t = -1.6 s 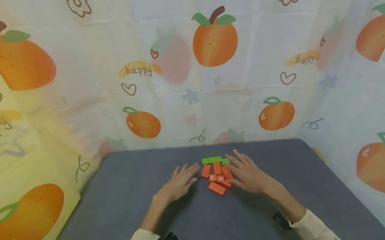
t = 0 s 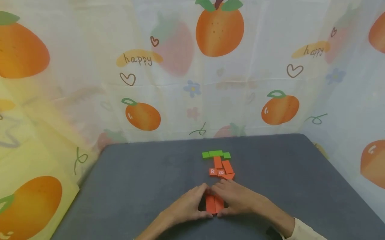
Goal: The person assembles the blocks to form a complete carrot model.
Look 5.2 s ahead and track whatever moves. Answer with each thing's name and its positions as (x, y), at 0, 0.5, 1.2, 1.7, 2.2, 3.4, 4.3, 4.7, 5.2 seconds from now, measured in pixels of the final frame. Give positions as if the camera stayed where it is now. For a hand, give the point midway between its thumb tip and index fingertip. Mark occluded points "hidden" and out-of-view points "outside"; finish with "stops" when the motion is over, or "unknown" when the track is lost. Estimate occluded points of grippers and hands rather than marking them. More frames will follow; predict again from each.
orange rectangular block: (227, 167) (227, 167) (227, 167) (227, 167) (227, 167) (236, 169) (234, 197) (229, 201) (228, 200)
left hand: (210, 203) (211, 201) (212, 199) (214, 198) (213, 200) (210, 213) stops
right hand: (209, 203) (211, 199) (209, 197) (209, 196) (209, 197) (230, 170) (229, 200) (218, 201) (214, 199)

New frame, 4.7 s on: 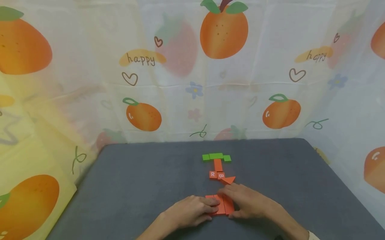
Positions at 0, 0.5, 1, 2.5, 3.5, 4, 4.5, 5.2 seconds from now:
orange letter R block: (213, 175) (213, 175) (213, 175) (213, 175) (213, 175) (212, 175) (211, 175) (221, 215)
right hand: (218, 205) (215, 202) (214, 201) (214, 193) (210, 172) (209, 176) (209, 176) (219, 215)

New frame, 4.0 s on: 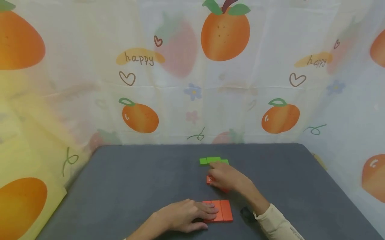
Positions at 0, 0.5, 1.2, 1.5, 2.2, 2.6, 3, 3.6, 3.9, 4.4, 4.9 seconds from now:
orange letter R block: (210, 180) (209, 179) (219, 222) (217, 227) (214, 228) stops
right hand: (207, 180) (207, 181) (218, 222) (214, 226) (210, 225) (211, 224) (211, 224) (211, 223) (211, 222) (211, 182) (218, 179)

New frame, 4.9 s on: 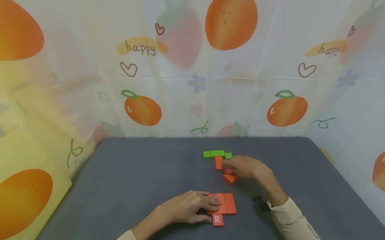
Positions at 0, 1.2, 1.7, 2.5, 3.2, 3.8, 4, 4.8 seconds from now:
orange letter B block: (228, 171) (236, 168) (230, 212) (228, 219) stops
right hand: (221, 174) (230, 172) (224, 214) (220, 218) (220, 217) (221, 213) (221, 201) (218, 166)

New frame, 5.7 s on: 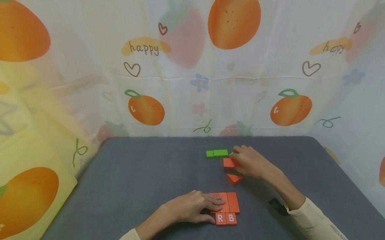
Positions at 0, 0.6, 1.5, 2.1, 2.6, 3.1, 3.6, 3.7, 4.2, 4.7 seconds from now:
orange rectangular block: (230, 163) (227, 192) (226, 233) (226, 230) stops
right hand: (230, 165) (225, 194) (222, 233) (222, 230) (226, 230) (235, 229) (234, 227) (234, 228) (235, 235) (236, 236)

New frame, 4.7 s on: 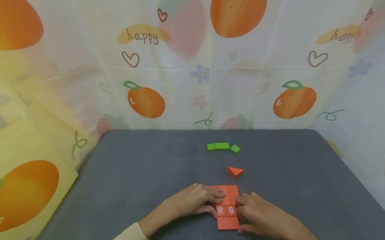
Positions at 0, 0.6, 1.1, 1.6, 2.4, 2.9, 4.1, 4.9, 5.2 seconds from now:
orange triangular block: (235, 171) (235, 171) (234, 172) (233, 172) (234, 172) (236, 177) (228, 235) stops
right hand: (237, 229) (236, 226) (232, 178) (228, 171) (230, 174) (233, 179) (223, 237) (222, 234) (223, 231)

